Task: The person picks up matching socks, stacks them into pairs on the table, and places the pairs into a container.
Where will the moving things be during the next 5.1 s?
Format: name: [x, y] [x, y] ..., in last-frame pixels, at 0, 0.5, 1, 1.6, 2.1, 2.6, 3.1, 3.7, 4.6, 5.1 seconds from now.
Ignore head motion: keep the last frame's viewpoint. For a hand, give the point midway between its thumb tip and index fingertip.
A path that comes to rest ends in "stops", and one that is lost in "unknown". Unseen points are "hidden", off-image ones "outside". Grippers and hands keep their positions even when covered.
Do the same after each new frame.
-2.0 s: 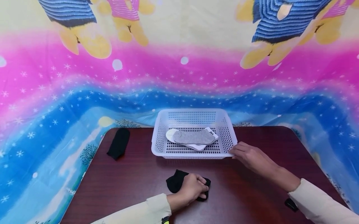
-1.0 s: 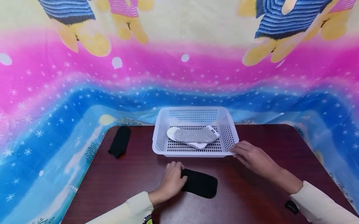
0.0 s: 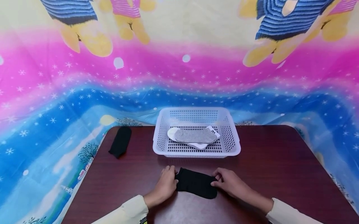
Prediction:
black ankle sock: [196, 182] [197, 183] [198, 183] [205, 187] [207, 184] [202, 180] [202, 185] [202, 183] stops
left hand: [178, 178] [179, 179] [181, 179] [200, 181] [198, 175] [194, 169] [188, 180] [185, 178] [183, 173] [183, 176]
right hand: [215, 181] [216, 183] [216, 182] [204, 172] [209, 174] [209, 169] [217, 179] stops

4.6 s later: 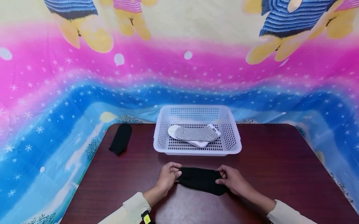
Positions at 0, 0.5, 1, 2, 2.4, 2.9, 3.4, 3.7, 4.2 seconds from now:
left hand: [183, 171] [183, 174] [183, 177] [169, 170] [131, 149] [111, 143] [112, 145] [113, 149] [115, 152]

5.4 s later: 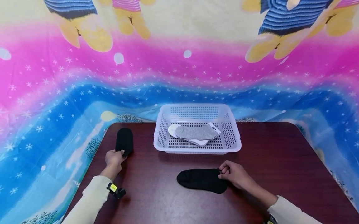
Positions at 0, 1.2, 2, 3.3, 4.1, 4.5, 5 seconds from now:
black ankle sock: [125, 142] [129, 147] [136, 156] [152, 174] [153, 175] [152, 176] [151, 173]
left hand: [121, 151] [127, 155] [137, 165] [152, 185] [144, 157] [143, 162] [140, 162]
right hand: [222, 174] [230, 161] [237, 154] [235, 154] [174, 179] [166, 177] [167, 177]

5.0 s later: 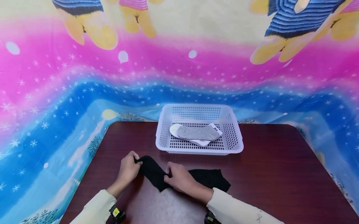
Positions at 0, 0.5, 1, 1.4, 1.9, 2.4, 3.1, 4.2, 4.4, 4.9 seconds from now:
black ankle sock: [154, 172] [180, 186] [202, 201] [205, 207] [206, 208] [206, 207] [207, 207] [207, 195] [207, 190] [206, 191]
left hand: [142, 162] [166, 181] [187, 198] [188, 201] [187, 199] [190, 213] [189, 210] [190, 191] [190, 188] [188, 185]
right hand: [169, 177] [198, 178] [221, 197] [227, 203] [227, 204] [227, 221] [227, 218] [231, 196] [230, 192] [230, 189]

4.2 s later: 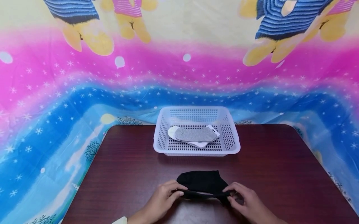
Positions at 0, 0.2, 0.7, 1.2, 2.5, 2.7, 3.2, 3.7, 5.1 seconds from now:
black ankle sock: [204, 195] [204, 190] [203, 192] [203, 197] [201, 181] stops
left hand: [187, 192] [187, 189] [185, 186] [185, 190] [182, 175] [182, 175] [181, 177] [182, 177] [186, 180]
right hand: [228, 196] [227, 193] [227, 189] [226, 192] [222, 175] [222, 174] [221, 175] [222, 176] [220, 179]

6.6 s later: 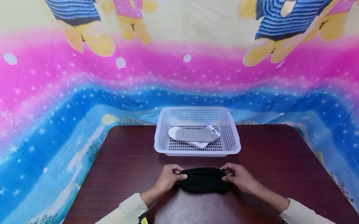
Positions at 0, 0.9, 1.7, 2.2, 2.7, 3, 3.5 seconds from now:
black ankle sock: [204, 183] [204, 174] [206, 168] [206, 165] [203, 160] [202, 155] [199, 142]
black ankle sock: [204, 179] [204, 171] [206, 165] [205, 162] [203, 157] [202, 152] [199, 140]
left hand: [188, 176] [188, 166] [188, 161] [188, 158] [183, 154] [184, 147] [182, 133]
right hand: [223, 175] [224, 168] [227, 162] [228, 157] [227, 153] [225, 148] [220, 137]

